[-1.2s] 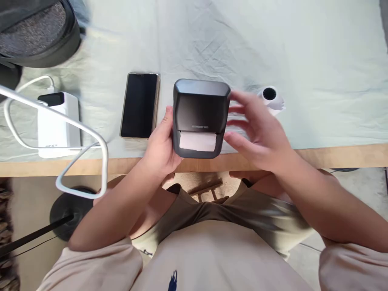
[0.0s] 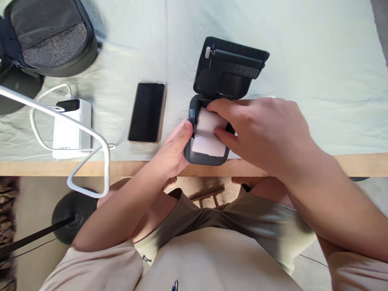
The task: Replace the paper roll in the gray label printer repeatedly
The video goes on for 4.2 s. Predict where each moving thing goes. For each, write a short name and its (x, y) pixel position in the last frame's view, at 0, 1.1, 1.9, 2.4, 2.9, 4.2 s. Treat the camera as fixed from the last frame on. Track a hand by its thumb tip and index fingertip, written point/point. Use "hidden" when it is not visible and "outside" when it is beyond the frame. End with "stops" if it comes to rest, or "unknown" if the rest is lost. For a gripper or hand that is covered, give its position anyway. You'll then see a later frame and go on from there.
white paper roll with small core: (209, 127) hidden (309, 87) stops
thin paper roll with wide black core: (262, 114) (262, 114) (262, 114) (282, 89) (213, 112) (206, 146)
left hand: (195, 114)/(208, 117) (194, 111)/(205, 119) (192, 107)/(206, 119) (191, 110)/(204, 119) (197, 115)/(206, 118) (210, 146)/(199, 118)

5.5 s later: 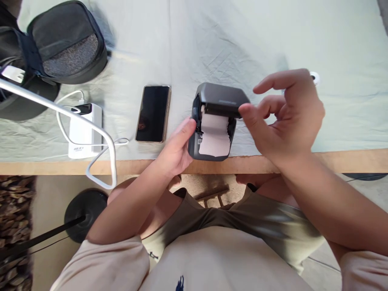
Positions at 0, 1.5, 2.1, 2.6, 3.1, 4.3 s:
white paper roll with small core: (315, 79) (315, 79) (301, 84) (305, 76) hidden (213, 131)
thin paper roll with wide black core: (214, 129) (254, 106) stops
left hand: (197, 114)/(209, 118) (198, 112)/(207, 120) (199, 112)/(209, 119) (197, 112)/(206, 118) (200, 112)/(207, 119) (214, 151)/(204, 117)
right hand: (238, 107)/(248, 98) (246, 120)/(250, 101) (275, 93)/(302, 76) (293, 83)/(302, 66) unknown

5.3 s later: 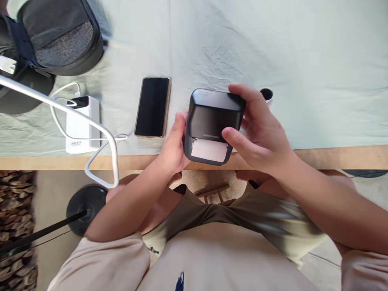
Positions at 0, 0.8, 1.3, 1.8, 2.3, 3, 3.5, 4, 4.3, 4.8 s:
white paper roll with small core: (209, 150) (217, 134) (224, 127) (240, 124) (346, 51) (296, 85) stops
thin paper roll with wide black core: (266, 97) (266, 97) (266, 97) (266, 97) (266, 97) (266, 97) (260, 96) (282, 75) hidden (217, 116)
left hand: (184, 102)/(208, 113) (193, 102)/(211, 116) (212, 121)/(216, 116) (211, 118)/(214, 115) (198, 109)/(206, 114) (200, 108)/(209, 116) (202, 108)/(209, 114) stops
right hand: (224, 129)/(222, 87) (234, 122)/(254, 99) (236, 128)/(226, 114) (241, 132)/(239, 110) (303, 66)/(333, 40) (245, 113)/(252, 91) (252, 107)/(250, 84) (258, 94)/(281, 64) (242, 115)/(226, 98) (212, 129)/(217, 127)

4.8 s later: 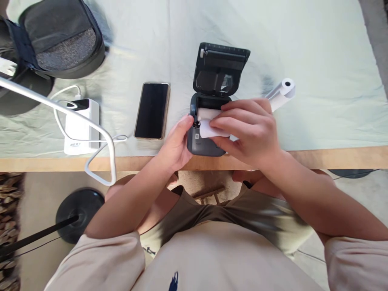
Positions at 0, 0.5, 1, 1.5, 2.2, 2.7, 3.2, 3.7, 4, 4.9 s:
gray label printer: (209, 124) (212, 125) (213, 126) (214, 130) (215, 132) (217, 128) (217, 131) (216, 128) (211, 124) (211, 125)
thin paper roll with wide black core: (211, 122) (213, 129) (213, 146) (214, 151) (211, 154) (219, 130) (220, 133) (265, 96) (266, 95) (240, 106)
left hand: (200, 112)/(204, 119) (210, 145)/(204, 122) (209, 131)/(206, 120) (205, 119)/(210, 121) (195, 107)/(207, 123) (215, 128)/(210, 120) (213, 131)/(213, 120) (212, 121)/(211, 120) (201, 113)/(206, 118) (200, 113)/(206, 119)
right hand: (208, 133)/(213, 131) (240, 109)/(259, 55) (218, 124)/(219, 101) (216, 129)/(217, 104) (221, 145)/(218, 100) (264, 93)/(263, 96) (227, 132)/(219, 119) (267, 97)/(266, 91) (245, 104)/(263, 92) (278, 86)/(292, 62)

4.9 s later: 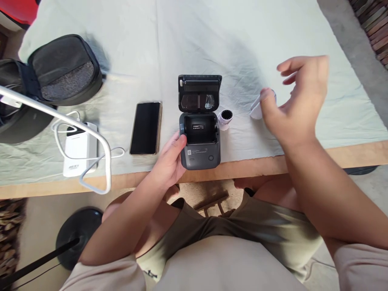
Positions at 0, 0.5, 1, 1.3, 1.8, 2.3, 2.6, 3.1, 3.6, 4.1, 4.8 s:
gray label printer: (200, 139) (201, 139) (200, 139) (201, 139) (200, 139) (203, 142) (202, 140) (201, 139) (202, 141) (201, 147) (206, 147)
white paper roll with small core: (261, 105) (262, 97) (249, 105) (250, 104) (251, 100) (209, 130) (205, 141) (202, 140) (202, 161) (197, 172) (206, 170)
left hand: (187, 130)/(196, 133) (188, 129)/(196, 133) (189, 130)/(195, 134) (189, 130)/(195, 133) (189, 131)/(195, 133) (198, 135)/(200, 130) (195, 135)/(198, 132) (204, 156)/(195, 137) (201, 157)/(196, 133) (196, 146)/(199, 131) (191, 133)/(198, 141)
right hand: (260, 97)/(268, 76) (258, 107)/(259, 88) (247, 114)/(246, 102) (256, 113)/(247, 95) (249, 110)/(254, 98) (209, 131)/(211, 131) (210, 140)/(204, 141) (224, 138)/(217, 118) (215, 142)/(207, 130) (202, 156)/(197, 129) (208, 157)/(199, 119)

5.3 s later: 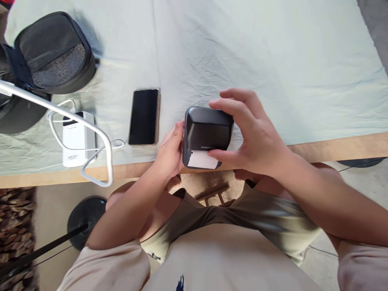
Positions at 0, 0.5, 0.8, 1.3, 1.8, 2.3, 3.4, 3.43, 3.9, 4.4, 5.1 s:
gray label printer: (207, 136) (207, 131) (207, 134) (205, 133) (199, 119) (198, 120) (199, 123) (198, 122) (199, 121) (202, 123) (203, 128)
white paper roll with small core: (202, 160) (208, 134) (209, 137) (217, 136) (279, 79) (268, 88) (260, 89) stops
thin paper roll with wide black core: (228, 106) (228, 106) (228, 106) (228, 106) (228, 106) (228, 106) (230, 106) (231, 103) (248, 98) (233, 99) (205, 114)
left hand: (188, 115)/(195, 125) (195, 124)/(200, 124) (197, 127)/(204, 126) (195, 125)/(202, 123) (177, 104)/(192, 110) (181, 107)/(192, 112) (181, 110)/(194, 113) (180, 110)/(194, 113) (180, 108)/(193, 112) (188, 113)/(195, 113) (192, 117)/(200, 114)
right hand: (209, 148)/(204, 105) (228, 117)/(228, 106) (222, 135)/(212, 126) (224, 140)/(216, 123) (247, 86)/(258, 78) (247, 100)/(262, 84) (225, 115)/(225, 94) (224, 114)/(229, 91) (251, 91)/(240, 81) (220, 121)/(231, 79) (209, 113)/(204, 121)

